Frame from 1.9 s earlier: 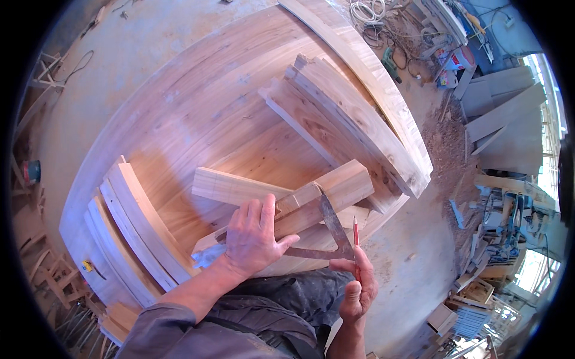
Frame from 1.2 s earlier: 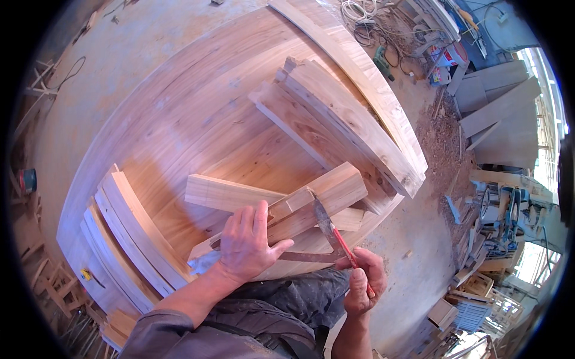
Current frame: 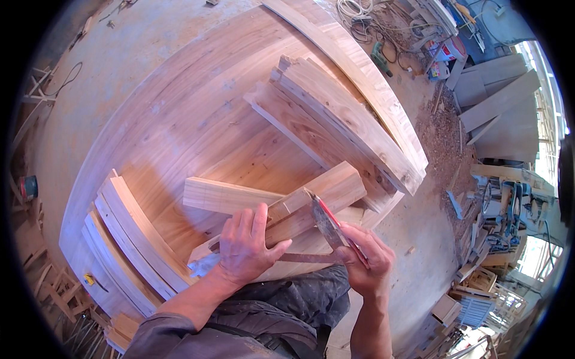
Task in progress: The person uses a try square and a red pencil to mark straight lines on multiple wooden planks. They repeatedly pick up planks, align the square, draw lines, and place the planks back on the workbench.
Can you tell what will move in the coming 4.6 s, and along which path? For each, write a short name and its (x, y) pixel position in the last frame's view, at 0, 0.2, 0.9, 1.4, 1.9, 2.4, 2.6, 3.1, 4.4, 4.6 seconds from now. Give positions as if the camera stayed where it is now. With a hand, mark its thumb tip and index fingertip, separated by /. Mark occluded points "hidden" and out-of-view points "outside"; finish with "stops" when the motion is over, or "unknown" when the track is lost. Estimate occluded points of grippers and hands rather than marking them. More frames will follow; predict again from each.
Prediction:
triangular try square: (302, 233) (301, 233) (301, 234) (304, 232) (316, 225) (311, 243) (311, 242) (310, 242) (307, 244) (303, 263)
red pencil: (341, 232) (348, 237) (344, 234) (365, 258) (371, 255) (362, 254) (359, 253) (355, 251) (358, 250) (342, 262)
plain pale wooden plank: (285, 218) (285, 218) (286, 219) (286, 220) (287, 218) (284, 236) (283, 236) (283, 236) (286, 235) (293, 240)
left hand: (284, 242)/(263, 204) (284, 243)/(263, 205) (283, 241)/(266, 205) (285, 240)/(266, 200) (293, 235)/(276, 191) (287, 253)/(278, 215) (287, 253)/(278, 215) (287, 254)/(277, 215) (286, 251)/(276, 215) (287, 260)/(280, 227)
right hand: (340, 249)/(344, 229) (344, 253)/(347, 234) (344, 250)/(345, 231) (358, 272)/(366, 256) (364, 273)/(370, 260) (363, 271)/(370, 254) (357, 271)/(364, 255) (351, 269)/(360, 252) (343, 270)/(350, 255) (328, 280)/(332, 270)

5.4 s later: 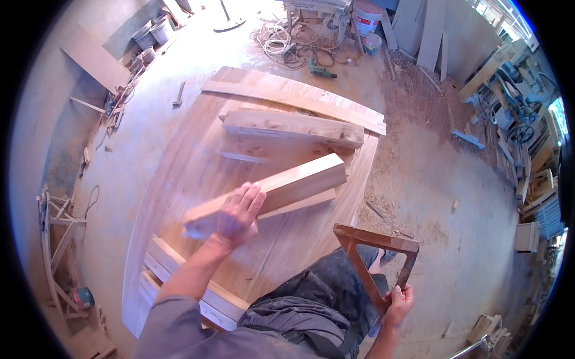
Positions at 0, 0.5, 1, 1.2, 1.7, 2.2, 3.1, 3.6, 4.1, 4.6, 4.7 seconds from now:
triangular try square: (379, 260) (387, 267) (381, 260) (376, 259) (367, 254) (375, 268) (388, 263) (381, 278) (372, 276) (331, 255) (325, 247)
red pencil: hidden hidden hidden hidden hidden hidden hidden (399, 313) (393, 312) (372, 260) (362, 249)
plain pale wooden plank: (267, 195) (278, 165) (285, 154) (282, 143) stops
knotty wooden plank: (287, 206) (287, 206) (287, 206) (287, 206) (262, 207) (279, 221) (265, 201) (294, 215) (297, 224) (309, 224) (309, 224)
left hand: (253, 211)/(263, 191) (271, 176)/(283, 160) (269, 165)/(276, 144) (264, 156)/(261, 137) (254, 225)/(251, 200) (273, 247)/(258, 212) (278, 216)/(272, 204) (322, 240)/(322, 239) (288, 235)/(287, 205) (299, 230)/(293, 210) (304, 241)/(300, 216)
right hand: (397, 286)/(397, 287) (400, 293)/(398, 294) (397, 286)/(397, 287) (394, 284)/(394, 286) (391, 275)/(390, 277) (392, 292)/(392, 293) (405, 290)/(403, 290) (394, 304)/(393, 304) (387, 303)/(387, 301) (360, 270)/(362, 266) (351, 259)/(353, 254)

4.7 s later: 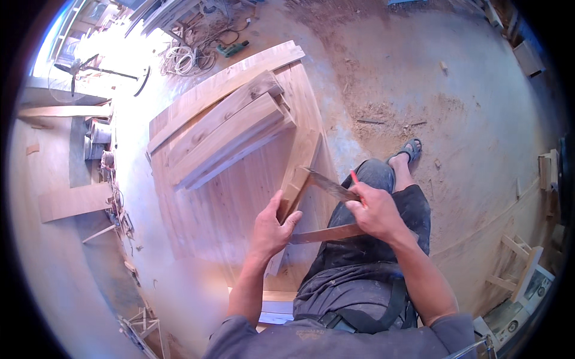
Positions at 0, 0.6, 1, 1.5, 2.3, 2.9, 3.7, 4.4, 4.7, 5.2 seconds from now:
triangular try square: (319, 206) (311, 190) (311, 189) (310, 190) (309, 189) (309, 189) (308, 188) (308, 187) (301, 194) (300, 194)
red pencil: (357, 184) (389, 179) (388, 180) (383, 181) (375, 183) (373, 183) (370, 180) (361, 172) (333, 167) (308, 162)
left hand: (297, 214)/(280, 193) (298, 208)/(264, 189) (297, 209)/(260, 189) (297, 210)/(260, 190) (296, 211)/(259, 190) (298, 213)/(259, 192) (297, 212)/(261, 192) (295, 211)/(266, 192) stops
right hand: (352, 203)/(352, 195) (379, 199)/(379, 183) (376, 203)/(378, 182) (373, 206)/(375, 185) (367, 204)/(366, 186) (366, 204)/(364, 186) (364, 201)/(362, 184) (364, 189)/(357, 175) (337, 177)/(330, 165) (321, 170)/(312, 167)

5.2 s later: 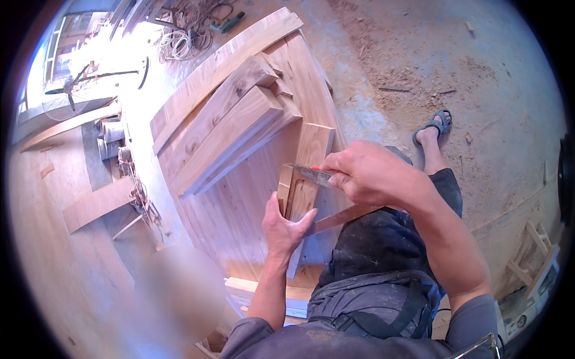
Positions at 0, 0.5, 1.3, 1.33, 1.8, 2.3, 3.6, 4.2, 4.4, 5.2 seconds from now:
triangular try square: (316, 193) (319, 195) (320, 182) (321, 182) (319, 181) (319, 181) (327, 206) (392, 210) (402, 210) (355, 180)
red pencil: (320, 169) (343, 172) (384, 178) (384, 178) (383, 176) (375, 172) (369, 182) (446, 212) (455, 209) hidden
knotty wooden plank: (304, 193) (304, 192) (302, 190) (302, 190) (301, 189) (302, 189) (305, 191) (302, 193) (272, 173) (254, 164)
left hand: (314, 212)/(280, 192) (313, 211)/(281, 192) (315, 201)/(273, 179) (315, 201)/(273, 179) (311, 200)/(274, 178) (313, 201)/(277, 178) (283, 207)/(272, 194) (308, 214)/(295, 190) (274, 190)/(266, 168) (268, 283)/(253, 294)
right hand: (335, 180)/(326, 172) (368, 200)/(372, 193) (384, 191)/(380, 173) (385, 191)/(380, 173) (388, 188)/(383, 171) (380, 186)/(373, 168) (367, 211)/(370, 203) (443, 239)/(440, 233) (451, 238)/(449, 232) (418, 186)/(407, 174)

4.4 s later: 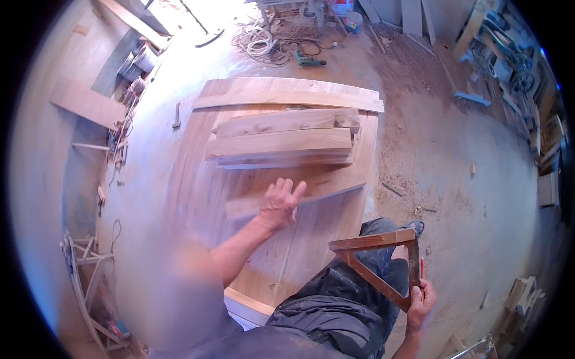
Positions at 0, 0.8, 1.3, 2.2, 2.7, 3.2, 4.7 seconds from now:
triangular try square: (385, 260) (367, 225) (368, 237) (384, 248) (398, 251) (323, 235) (332, 232)
red pencil: (423, 268) hidden hidden hidden hidden (371, 231) (383, 197)
knotty wooden plank: (296, 193) (282, 179) stops
pale wooden plank with dark streak: (252, 302) (252, 302) (225, 291) (229, 278) (283, 224) (284, 223) (320, 236)
left hand: (292, 206)/(302, 185) (223, 286)/(200, 289) (223, 278)/(199, 277) (229, 286)/(231, 271) (294, 232)/(281, 213) (288, 240)/(275, 217) (312, 241)/(294, 227)
right hand: (415, 288)/(414, 284) (412, 238)/(407, 230) (409, 256)/(405, 253) (418, 276)/(417, 270) (426, 281)/(426, 275) (370, 253)/(368, 246) (381, 218)/(380, 203)

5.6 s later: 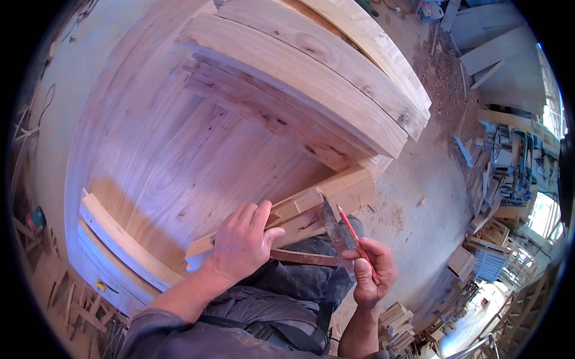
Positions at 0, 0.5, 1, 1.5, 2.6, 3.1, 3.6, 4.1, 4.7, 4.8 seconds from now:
triangular try square: (311, 233) (311, 232) (313, 233) (312, 233) (329, 227) (328, 224) (327, 225) (322, 225) (309, 231) (310, 236)
red pencil: (358, 243) (353, 237) (364, 240) (352, 234) (379, 255) (373, 242) (372, 227) (367, 220) (365, 235) (366, 239)
left hand: (279, 232)/(267, 204) (279, 232)/(267, 204) (278, 232)/(267, 204) (278, 232)/(268, 204) (295, 223)/(285, 194) (294, 225)/(285, 196) (293, 225)/(284, 195) (295, 222)/(285, 195) (284, 233)/(278, 207) (284, 237)/(278, 212)
right hand: (358, 259)/(363, 240) (353, 253)/(356, 236) (365, 260)/(367, 241) (350, 248)/(354, 229) (374, 272)/(379, 260) (369, 257)/(378, 240) (367, 245)/(375, 227) (366, 237)/(370, 220) (347, 254)/(355, 240) (347, 256)/(355, 243)

